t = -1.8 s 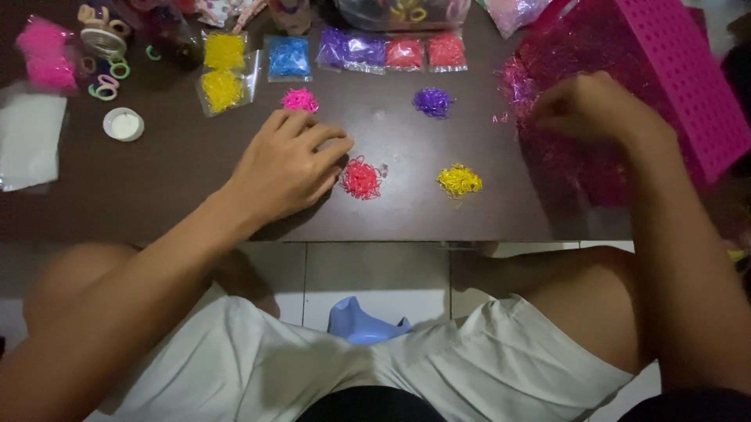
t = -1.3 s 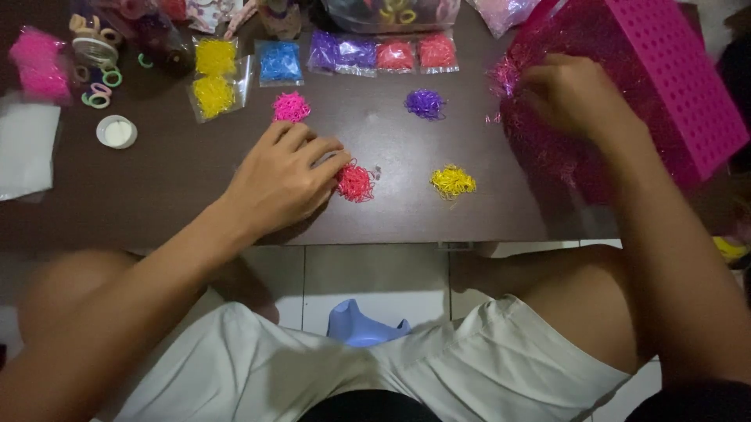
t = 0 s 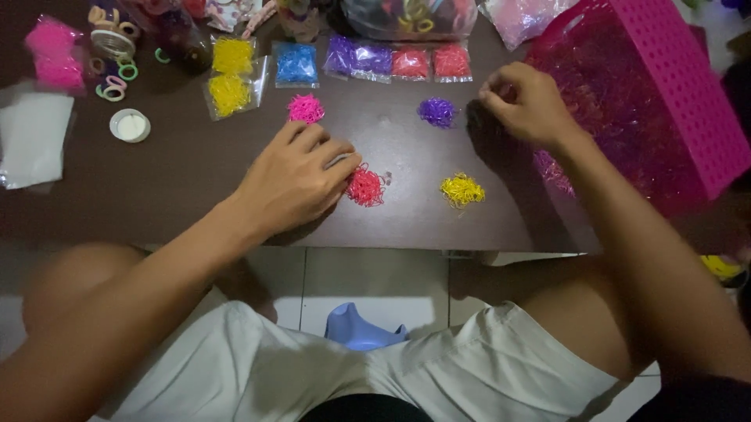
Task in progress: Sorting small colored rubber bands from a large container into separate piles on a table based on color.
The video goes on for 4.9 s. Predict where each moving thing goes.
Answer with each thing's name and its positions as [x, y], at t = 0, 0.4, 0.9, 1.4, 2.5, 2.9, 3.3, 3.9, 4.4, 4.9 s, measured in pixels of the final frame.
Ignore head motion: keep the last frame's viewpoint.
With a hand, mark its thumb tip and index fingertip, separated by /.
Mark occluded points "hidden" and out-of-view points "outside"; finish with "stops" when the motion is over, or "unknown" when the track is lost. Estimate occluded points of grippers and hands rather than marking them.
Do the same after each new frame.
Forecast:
left hand: [352, 173]/[354, 159] [353, 172]/[353, 160] [352, 172]/[353, 164] [349, 175]/[353, 167] [350, 182]/[357, 168] [349, 180]/[354, 169] [348, 180]/[351, 169] [348, 183]/[354, 167] stops
right hand: [484, 93]/[486, 95] [456, 95]/[454, 98] [455, 135]/[450, 92] [515, 96]/[502, 96] [536, 88]/[529, 77] [524, 67]/[517, 69] [512, 70]/[513, 69] [514, 92]/[510, 94] [494, 139]/[493, 126] [479, 156]/[482, 148]

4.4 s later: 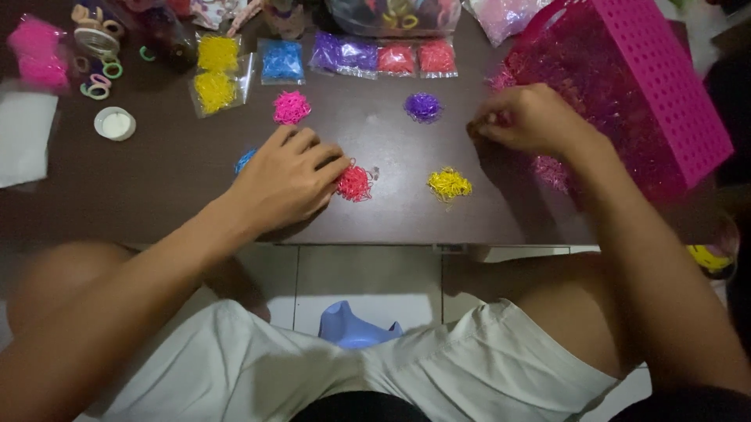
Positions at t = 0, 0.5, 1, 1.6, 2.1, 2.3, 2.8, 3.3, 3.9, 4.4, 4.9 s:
left hand: [336, 185]/[346, 164] [339, 182]/[346, 165] [348, 192]/[347, 161] [345, 191]/[350, 156] [346, 190]/[350, 155] [345, 190]/[349, 155] [345, 191]/[349, 155] [344, 190]/[349, 155] [342, 191]/[348, 153] [345, 203]/[354, 158] [366, 204]/[381, 177]
right hand: [482, 134]/[481, 122] [468, 151]/[471, 143] [433, 220]/[424, 177] [459, 170]/[460, 163] [459, 170]/[465, 166] [458, 172]/[464, 165] [458, 175]/[459, 164] [461, 170]/[466, 163] [516, 124]/[523, 116] [433, 232]/[432, 168] [436, 183]/[435, 164]

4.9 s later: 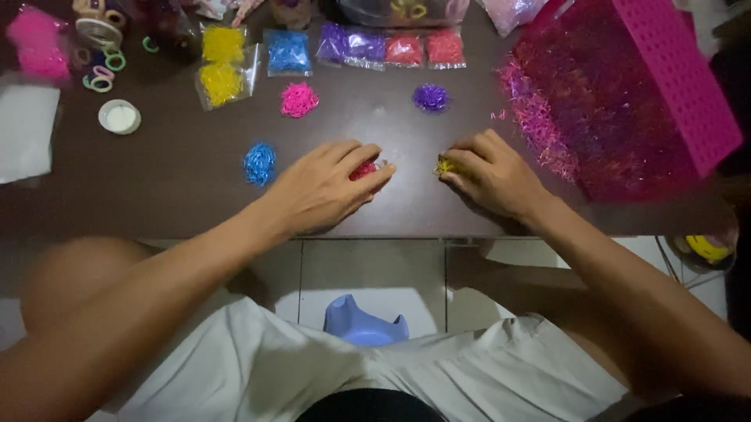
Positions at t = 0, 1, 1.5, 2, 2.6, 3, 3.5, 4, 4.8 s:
pile of red rubber bands: [364, 171] [364, 171] [364, 171] [364, 171] [353, 183] [355, 193] [360, 176] stops
left hand: [376, 196]/[391, 168] [373, 191]/[384, 172] [507, 360]/[481, 355] [455, 368]/[459, 397] [403, 353]/[429, 356] [405, 360]/[433, 371] [431, 375]/[443, 381] [441, 387]/[448, 380] [335, 281]/[336, 257]
right hand: [445, 174]/[444, 155] [511, 140]/[516, 121] [476, 137]/[486, 131] [369, 169]/[372, 165] [343, 200]/[331, 164] [342, 191]/[330, 170] [438, 67]/[437, 50] [558, 105]/[550, 104] [552, 99]/[545, 92]

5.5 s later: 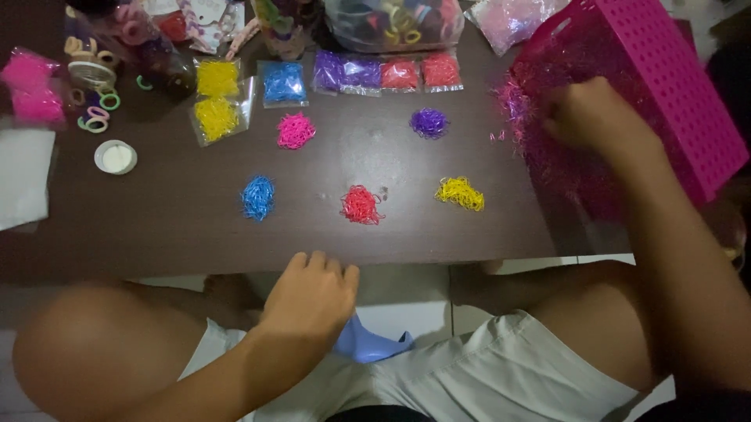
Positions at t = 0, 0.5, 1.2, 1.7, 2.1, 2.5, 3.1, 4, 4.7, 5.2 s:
left hand: [332, 308]/[338, 284] [327, 307]/[336, 285] [321, 301]/[334, 286] [328, 298]/[336, 286] [341, 300]/[337, 283] [319, 297]/[332, 289] [354, 285]/[344, 274] [247, 180]/[242, 189] [275, 184]/[258, 187] [317, 204]/[295, 208]
right hand: [550, 122]/[543, 116] [550, 114]/[553, 111] [520, 108]/[527, 103] [531, 97]/[533, 93] [533, 104]/[527, 98] [525, 110]/[522, 102] [521, 97]/[516, 96] [424, 157]/[419, 139] [525, 110]/[513, 99] [498, 140]/[496, 135]

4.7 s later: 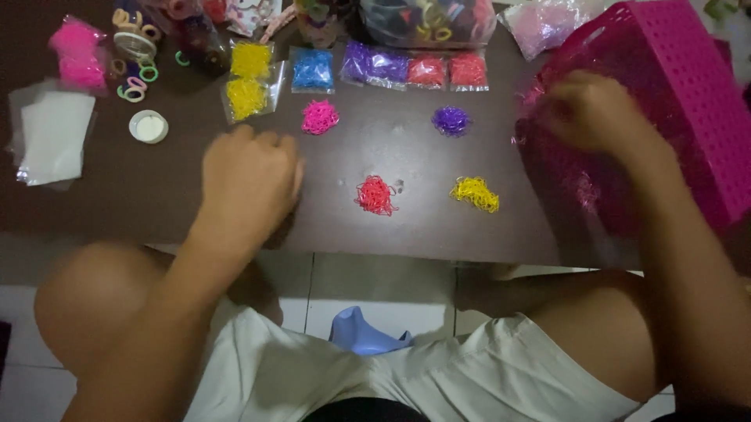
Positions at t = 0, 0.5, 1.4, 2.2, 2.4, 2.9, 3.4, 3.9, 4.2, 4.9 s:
left hand: [295, 166]/[279, 167] [334, 190]/[313, 191] [329, 113]/[333, 107] [310, 109]/[309, 100] [306, 118]/[307, 98] [304, 132]/[304, 102] [305, 134]/[300, 108] stops
right hand: [549, 116]/[538, 105] [518, 144]/[516, 140] [460, 142]/[457, 132] [560, 113]/[553, 101] [556, 111]/[553, 99] [536, 110]/[543, 106] [545, 111]/[547, 105] [542, 113]/[549, 107] [539, 114]/[541, 110] [524, 110]/[523, 109]

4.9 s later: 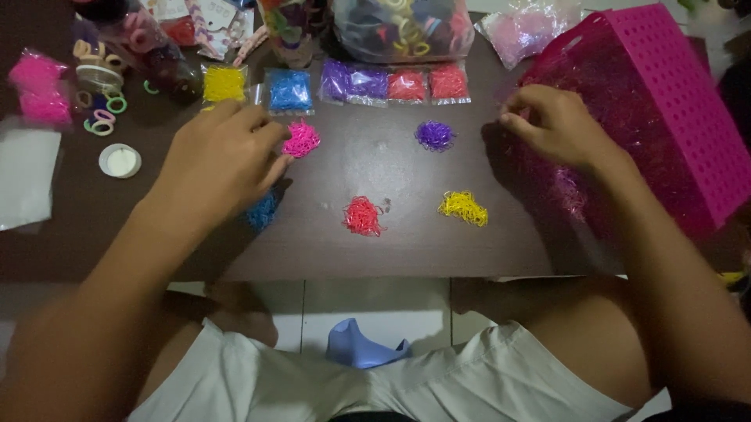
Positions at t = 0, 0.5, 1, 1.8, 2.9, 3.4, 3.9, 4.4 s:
right hand: [507, 119]/[505, 117] [467, 124]/[468, 121] [519, 103]/[509, 91] [546, 144]/[531, 138] [494, 175]/[487, 172] [473, 200]/[437, 187] [503, 224]/[479, 182] [449, 242]/[446, 181]

